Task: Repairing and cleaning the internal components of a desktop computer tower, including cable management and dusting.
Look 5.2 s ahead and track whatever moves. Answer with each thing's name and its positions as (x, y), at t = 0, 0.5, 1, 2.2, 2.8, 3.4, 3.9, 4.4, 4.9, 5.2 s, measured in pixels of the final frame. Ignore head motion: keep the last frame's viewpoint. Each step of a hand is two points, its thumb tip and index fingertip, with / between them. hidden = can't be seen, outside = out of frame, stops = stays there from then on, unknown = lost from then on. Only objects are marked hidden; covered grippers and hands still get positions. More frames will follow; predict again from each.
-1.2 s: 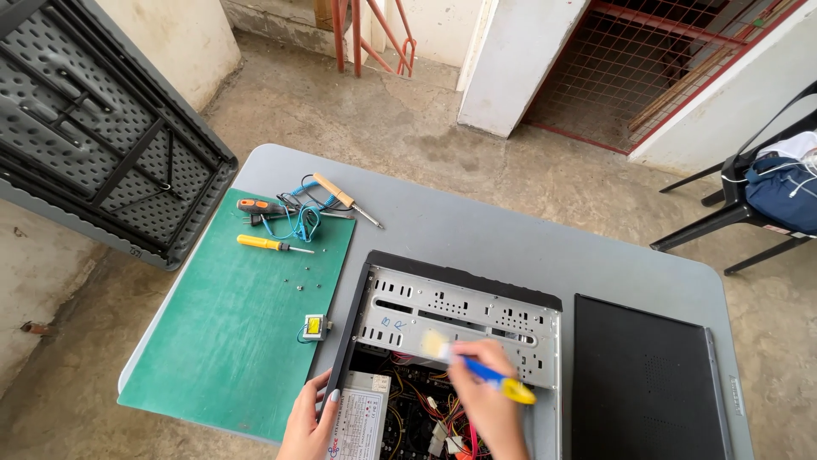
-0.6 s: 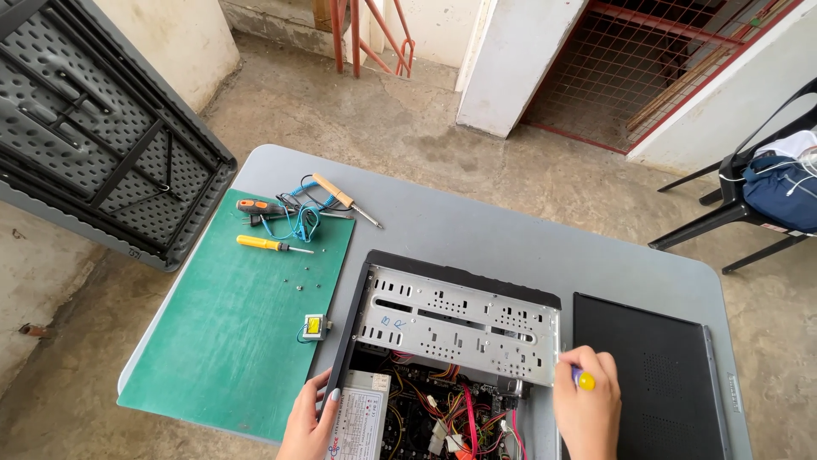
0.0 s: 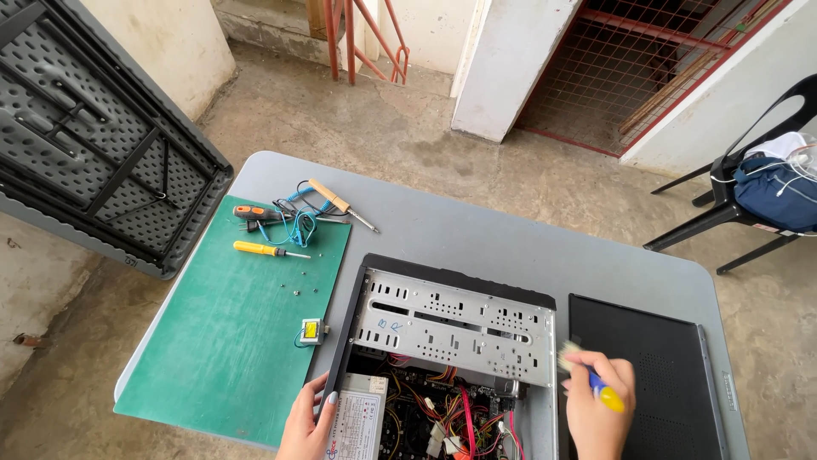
blue and yellow paintbrush: (592, 377) (580, 364) (575, 343) (569, 453) (329, 378) (369, 279) (387, 247) (392, 247) (422, 257) (492, 275)
left hand: (332, 395)/(330, 373) (332, 396)/(331, 375) (332, 395)/(330, 374) (333, 395)/(326, 374) (353, 419)/(328, 378) stops
right hand: (583, 367)/(568, 358) (570, 369)/(555, 375) (560, 342)/(553, 319) outside (318, 400)/(308, 397) (349, 296)/(346, 293) (368, 248)/(364, 241) (375, 251)/(372, 246) (405, 261)/(405, 254) (477, 279)/(473, 273)

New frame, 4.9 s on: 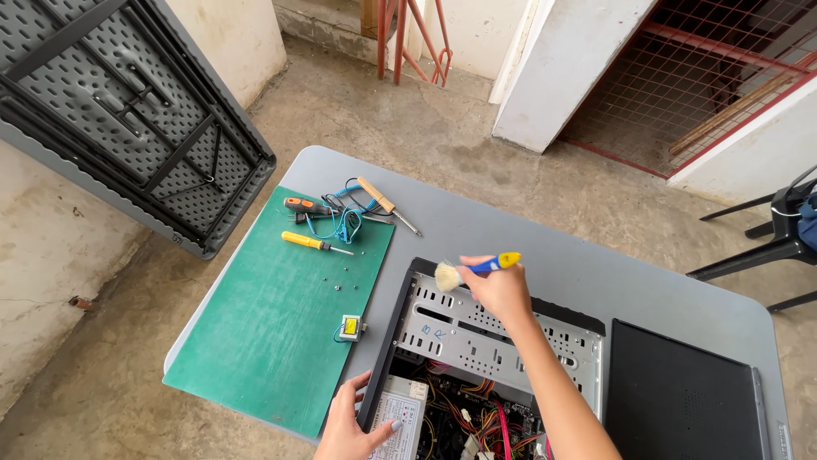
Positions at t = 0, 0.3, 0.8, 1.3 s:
blue and yellow paintbrush: (479, 268) (549, 294) (618, 318) (494, 296)
right hand: (462, 270)/(461, 263) (532, 296)/(527, 290) (608, 317)/(607, 311) (476, 294)/(476, 284)

